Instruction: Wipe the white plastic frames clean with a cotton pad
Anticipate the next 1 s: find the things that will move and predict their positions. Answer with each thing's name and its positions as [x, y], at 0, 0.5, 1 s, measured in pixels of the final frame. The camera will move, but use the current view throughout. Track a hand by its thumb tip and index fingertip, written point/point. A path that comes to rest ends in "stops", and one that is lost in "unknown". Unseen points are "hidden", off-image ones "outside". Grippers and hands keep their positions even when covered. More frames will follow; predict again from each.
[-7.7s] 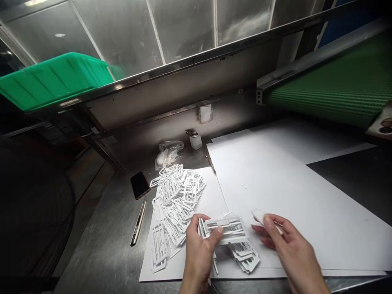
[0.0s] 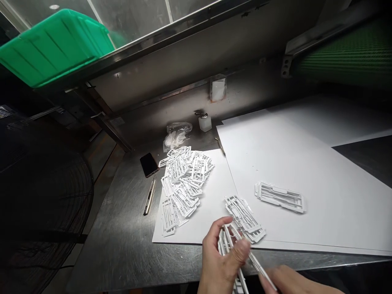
white cotton pad: [251, 231] [240, 233] hidden
bunch of white plastic frames: [236, 257] [236, 267] [243, 274]
left hand: [244, 237]/[229, 220] [232, 252]/[236, 233] [244, 267]/[261, 269]

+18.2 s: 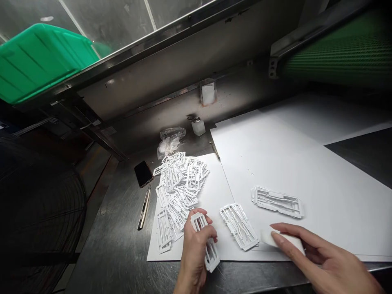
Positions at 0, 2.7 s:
bunch of white plastic frames: [205, 241] [220, 244]
left hand: [215, 228]/[208, 211] [215, 218]/[212, 211]

